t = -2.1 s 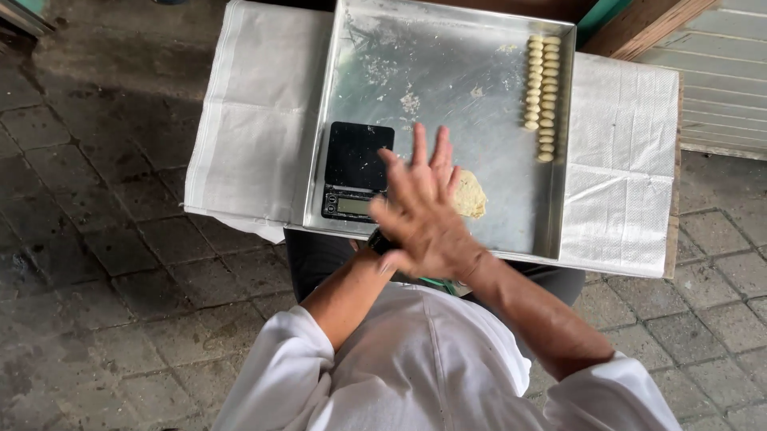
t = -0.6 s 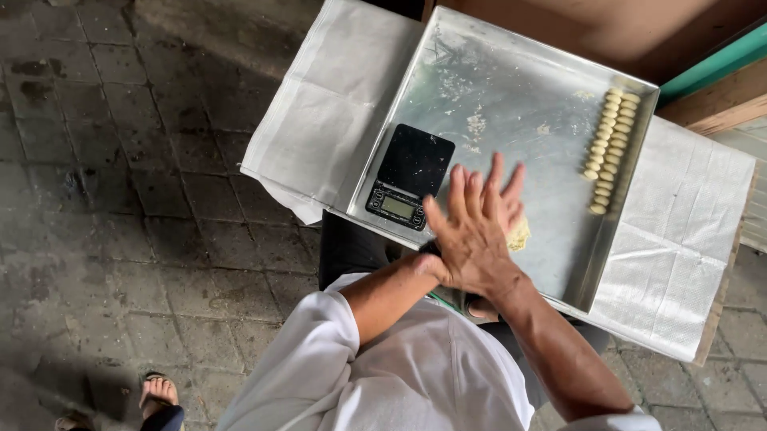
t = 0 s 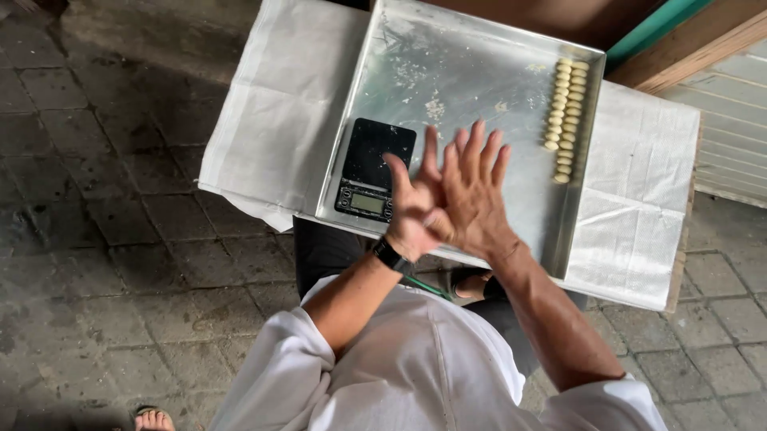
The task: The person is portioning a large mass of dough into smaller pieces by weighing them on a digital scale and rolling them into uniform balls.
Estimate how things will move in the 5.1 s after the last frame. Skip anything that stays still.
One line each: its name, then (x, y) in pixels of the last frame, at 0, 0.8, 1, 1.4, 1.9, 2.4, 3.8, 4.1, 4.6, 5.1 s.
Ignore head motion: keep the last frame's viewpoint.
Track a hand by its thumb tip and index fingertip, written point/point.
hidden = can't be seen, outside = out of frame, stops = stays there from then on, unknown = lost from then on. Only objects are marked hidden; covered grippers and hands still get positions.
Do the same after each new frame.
left hand: (385, 152)/(436, 119) (398, 150)/(446, 118) (418, 206)/(441, 142) (410, 163)/(462, 136) (387, 145)/(433, 114) (387, 171)/(428, 119) (416, 177)/(444, 131) (396, 149)/(442, 116) (401, 151)/(447, 117) (397, 155)/(447, 125)
right hand: (420, 219)/(446, 144) (402, 251)/(408, 165) (408, 252)/(411, 178) (415, 209)/(432, 130) (405, 242)/(412, 162) (387, 285)/(379, 198) (387, 262)/(394, 175) (401, 239)/(418, 156) (385, 265)/(393, 179) (441, 212)/(469, 131)

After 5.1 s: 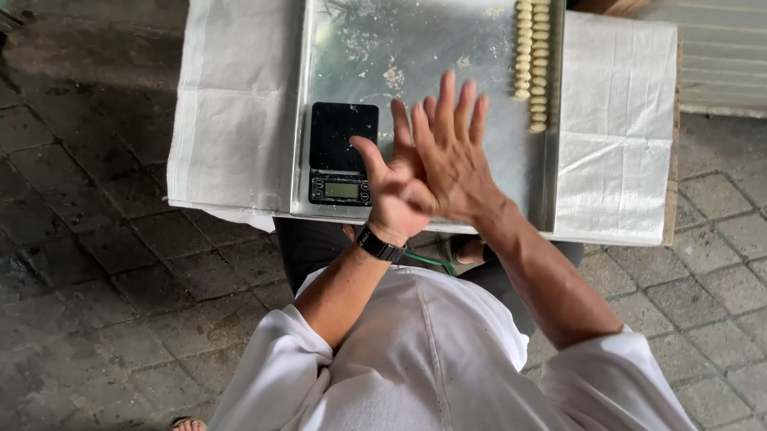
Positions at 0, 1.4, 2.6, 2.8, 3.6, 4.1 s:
left hand: (356, 142)/(402, 99) (367, 146)/(426, 115) (359, 147)/(390, 105) (361, 143)/(417, 114) (353, 134)/(391, 105) (272, 187)/(302, 155)
right hand: (406, 195)/(419, 104) (373, 195)/(374, 105) (354, 265)/(329, 192) (364, 154)/(403, 80) (468, 152)/(472, 146) (527, 102)/(527, 99)

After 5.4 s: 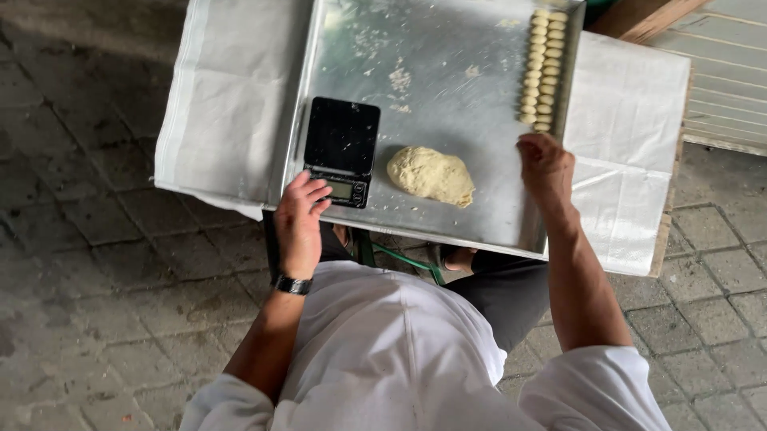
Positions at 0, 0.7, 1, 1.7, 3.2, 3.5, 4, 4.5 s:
small dough lump: hidden hidden (470, 203) (484, 207) hidden hidden hidden (334, 151)
left hand: (300, 190)/(306, 171) (463, 192)/(468, 176) (457, 194)/(466, 182) (388, 250)/(391, 211) (414, 243)/(419, 222) (408, 242)/(411, 233) (330, 175)/(327, 163) (343, 157)/(341, 142)
right hand: (520, 145)/(520, 139) (461, 197)/(474, 193) (476, 209)/(479, 202) (482, 204)/(486, 198) (404, 235)/(411, 210) (407, 239)/(412, 211) (452, 210)/(452, 203) (454, 210)/(453, 206)

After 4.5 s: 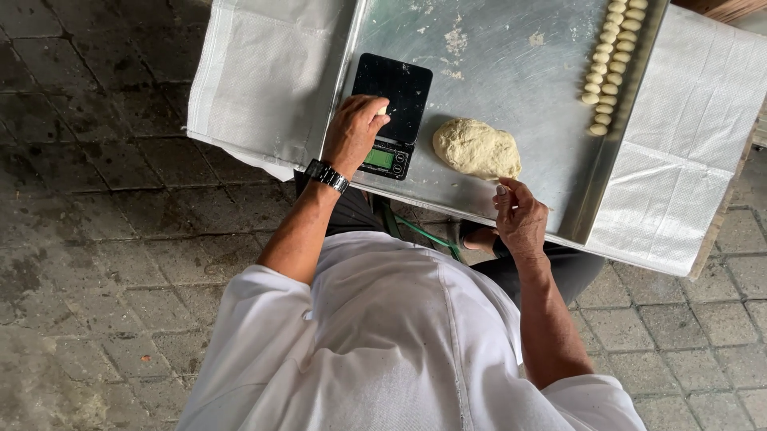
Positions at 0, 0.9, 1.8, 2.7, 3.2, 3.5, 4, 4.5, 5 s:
tiny dough scrap: hidden hidden hidden (518, 190) (528, 196) (534, 200) (461, 145) (391, 92) (391, 92)
left hand: (389, 117)/(388, 100) (322, 94)/(326, 84) (328, 96)/(333, 86) (458, 211)/(466, 200) (523, 196)/(522, 196) (527, 197)/(536, 192) (427, 138)/(426, 137) (361, 81)/(377, 64) (347, 89)/(358, 75)
right hand: (502, 186)/(501, 182) (507, 187)/(503, 181) (511, 185)/(517, 178) (530, 195)/(526, 191) (533, 210)/(530, 208) (542, 205)/(537, 199) (470, 191)/(476, 186) (510, 195)/(505, 192) (508, 190)/(504, 189)

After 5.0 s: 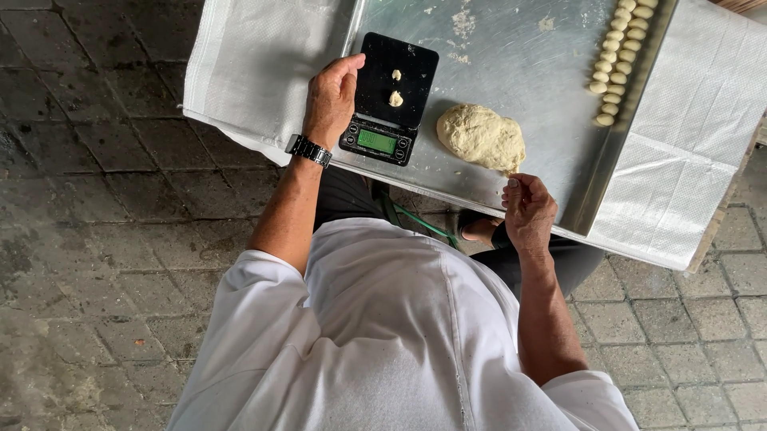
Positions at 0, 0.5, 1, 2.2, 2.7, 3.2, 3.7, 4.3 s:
left hand: (353, 71)/(364, 57) (358, 74)/(371, 62) (373, 100)/(384, 83) (474, 167)/(487, 167) (438, 125)/(483, 97) (446, 182)/(490, 124) (442, 144)/(516, 108) (399, 116)/(459, 60)
right hand: (514, 180)/(509, 179) (514, 180)/(510, 179) (514, 181)/(510, 178) (513, 155)/(509, 130) (417, 206)/(432, 113) (399, 227)/(413, 122) (455, 216)/(491, 97) (422, 265)/(460, 172)

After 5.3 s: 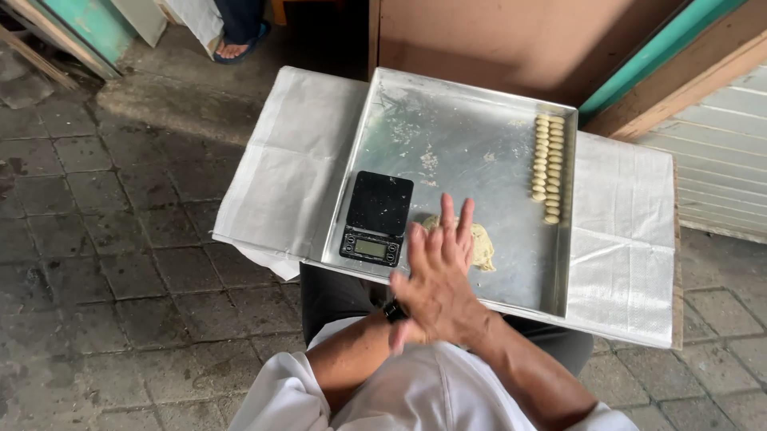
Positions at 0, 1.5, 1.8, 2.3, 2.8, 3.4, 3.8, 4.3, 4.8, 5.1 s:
left hand: (403, 234)/(446, 198) (407, 200)/(437, 169) (411, 204)/(463, 170) (451, 242)/(447, 202) (401, 287)/(416, 207) (408, 190)/(446, 162) (394, 199)/(424, 159) (393, 238)/(452, 180) (391, 204)/(450, 165) (393, 231)/(447, 185)
right hand: (396, 358)/(389, 275) (413, 325)/(422, 206) (445, 288)/(484, 209) (434, 339)/(433, 222) (451, 260)/(488, 186) (409, 277)/(425, 208) (407, 299)/(411, 208) (386, 284)/(388, 209) (428, 249)/(448, 178) (396, 264)/(406, 191)

